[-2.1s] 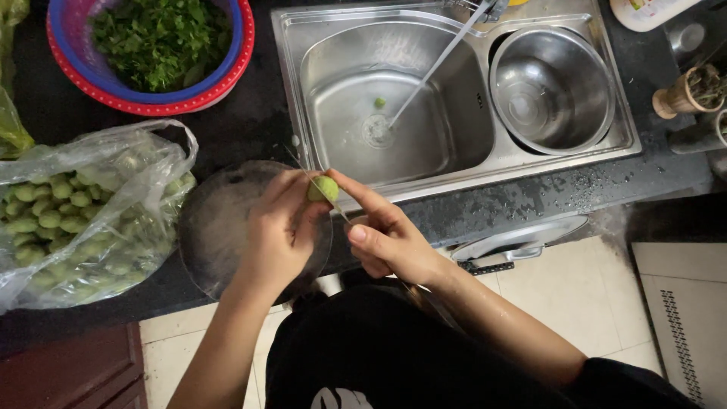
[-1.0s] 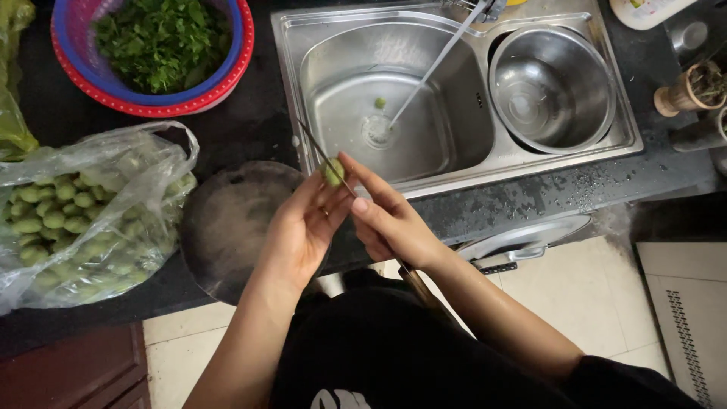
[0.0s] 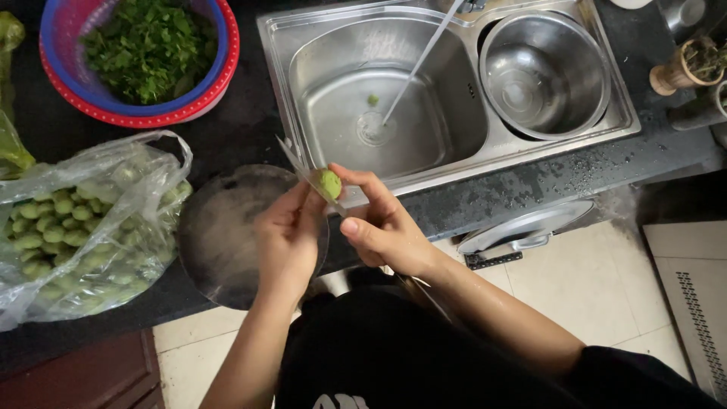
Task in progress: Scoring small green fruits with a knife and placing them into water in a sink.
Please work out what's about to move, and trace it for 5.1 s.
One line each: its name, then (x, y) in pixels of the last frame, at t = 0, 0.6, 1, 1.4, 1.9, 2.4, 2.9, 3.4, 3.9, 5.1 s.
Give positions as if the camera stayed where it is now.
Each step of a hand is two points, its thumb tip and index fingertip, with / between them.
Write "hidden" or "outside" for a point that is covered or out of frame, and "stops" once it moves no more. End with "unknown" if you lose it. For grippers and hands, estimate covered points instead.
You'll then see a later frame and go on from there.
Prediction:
long knife with wooden handle: (367, 235) (374, 229) (429, 216) (423, 219) (395, 223) (369, 225) (397, 224) (387, 228) (396, 229) (384, 239)
small green fruit: (328, 184) (339, 180) (359, 148) (386, 159) stops
small green fruit: hidden hidden hidden hidden hidden (263, 176) (313, 175) (329, 171) (341, 174) (338, 174)
left hand: (324, 194)/(326, 173) (329, 181)/(347, 179) (324, 134)/(329, 144) (95, 207)/(96, 198) (144, 193)/(129, 189) (244, 189)/(254, 159) (293, 180)/(318, 168) (304, 163)/(325, 162) (327, 183)/(330, 165) (337, 190)/(334, 162)
right hand: (349, 221)/(334, 170) (353, 220)/(347, 165) (426, 177)/(407, 168) (412, 168)/(390, 165) (376, 175)/(355, 178) (355, 194)/(342, 161) (389, 185)/(372, 151) (377, 197)/(354, 166) (386, 188)/(356, 168) (362, 213)/(348, 158)

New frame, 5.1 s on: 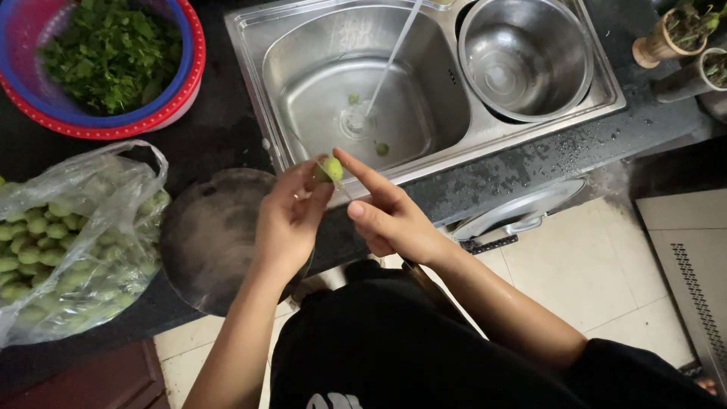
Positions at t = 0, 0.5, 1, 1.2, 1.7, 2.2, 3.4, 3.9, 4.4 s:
long knife with wooden handle: (381, 231) (367, 228) (364, 224) (368, 225) (370, 225) (380, 228) (372, 223) (371, 225) (399, 223)
small green fruit: (329, 169) (322, 173) (328, 176) (331, 180) (336, 179) (323, 163) (328, 168) (326, 167) (351, 159)
left hand: (330, 186)/(324, 159) (315, 181)/(329, 168) (326, 182)/(337, 174) (334, 187)/(337, 174) (345, 193)/(332, 176) (334, 174)/(318, 159) (328, 178)/(334, 168) (325, 176)/(324, 163) (361, 163)/(353, 153)
right hand: (355, 206)/(338, 153) (345, 220)/(333, 155) (345, 220)/(335, 163) (349, 220)/(340, 166) (355, 214)/(344, 168) (353, 192)/(335, 159) (350, 202)/(335, 155) (349, 197)/(332, 155) (378, 174)/(365, 157)

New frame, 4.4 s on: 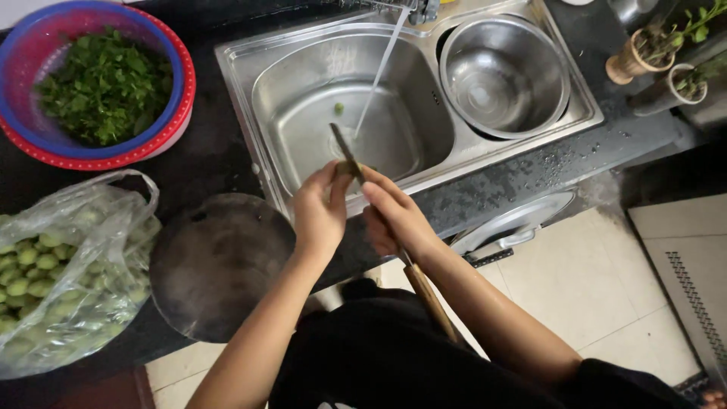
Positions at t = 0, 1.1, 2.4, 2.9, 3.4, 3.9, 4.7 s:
long knife with wooden handle: (392, 233) (382, 230) (361, 243) (357, 245) (361, 236) (373, 243) (358, 240)
left hand: (355, 174)/(347, 164) (101, 260)/(95, 269) (301, 187)/(322, 189) (304, 193)/(325, 206) (307, 199)/(299, 177) (314, 200)/(306, 182) (311, 197)/(326, 190)
right hand: (372, 185)/(359, 167) (353, 176)/(327, 187) (332, 225)/(323, 176) (332, 226)/(320, 178) (336, 213)/(313, 179) (345, 230)/(318, 180) (337, 222)/(318, 172)

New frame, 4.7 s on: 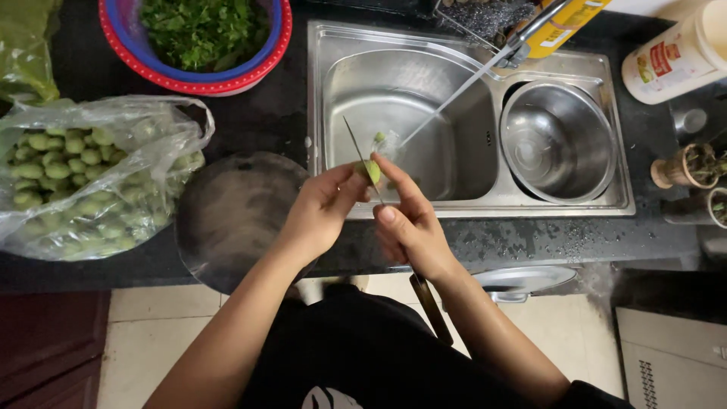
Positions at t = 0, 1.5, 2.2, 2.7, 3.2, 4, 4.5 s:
long knife with wooden handle: (395, 233) (398, 229) (397, 233) (391, 231) (411, 227) (499, 253) (492, 225)
small green fruit: (369, 172) (364, 166) (365, 174) (367, 176) (345, 154) hidden hidden
left hand: (362, 178)/(374, 177) (355, 171)/(361, 163) (371, 183)/(378, 172) (366, 182)/(373, 177) (351, 155)/(349, 153) (439, 35)/(426, 42) (403, 81)/(389, 77)
right hand: (385, 209)/(377, 156) (398, 191)/(376, 155) (395, 203)/(373, 163) (384, 201)/(372, 162) (403, 189)/(396, 156) (515, 206)/(488, 201) (494, 177)/(467, 179)

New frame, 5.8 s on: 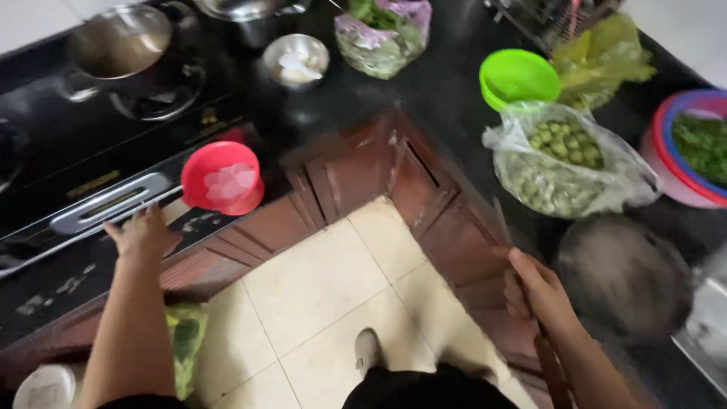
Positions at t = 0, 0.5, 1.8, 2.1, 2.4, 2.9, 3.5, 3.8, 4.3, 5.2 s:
long knife with wooden handle: (534, 318) (584, 378) outside outside outside outside outside outside outside outside
red water scoop with white handle: (223, 180) (380, 194) outside outside outside outside outside outside outside outside
left hand: (179, 233)/(153, 217) (358, 268)/(348, 236) outside/(708, 259) outside/(720, 268) outside/(715, 270) (716, 277)/(695, 275) (707, 265)/(689, 262) (702, 261)/(683, 257) (703, 265)/(686, 262) (694, 273)/(677, 268)
right hand: (517, 254)/(493, 253) (611, 306)/(583, 309) outside outside outside outside outside outside outside outside

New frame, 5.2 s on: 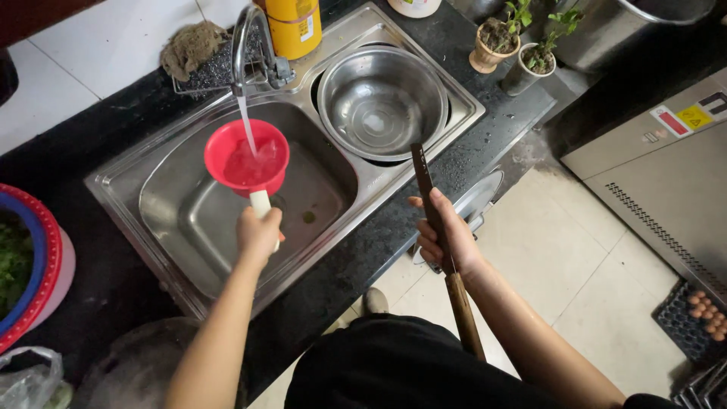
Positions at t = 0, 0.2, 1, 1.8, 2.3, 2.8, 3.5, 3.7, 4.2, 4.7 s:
long knife with wooden handle: (446, 256) (448, 256) (447, 257) (448, 259) (448, 259) (448, 258) (448, 258) (449, 259) (521, 253) (609, 270)
red water scoop with white handle: (247, 158) (253, 154) (253, 152) (251, 151) (255, 150) (252, 150) (247, 152) (241, 154) (364, 147) (513, 104)
left hand: (275, 212)/(271, 215) (276, 213)/(272, 219) (278, 210)/(274, 217) (277, 208)/(274, 214) (280, 208)/(276, 212) (279, 207)/(275, 211) (276, 208)/(272, 214) (270, 212)/(267, 219) (374, 214)/(368, 216) (502, 156)/(495, 161)
right hand: (437, 187)/(411, 200) (439, 187)/(412, 202) (439, 189)/(413, 203) (439, 190)/(413, 205) (439, 189)/(413, 203) (440, 188)/(413, 203) (437, 188)/(412, 203) (438, 190)/(413, 204) (518, 184)/(484, 193) (636, 213)/(589, 213)

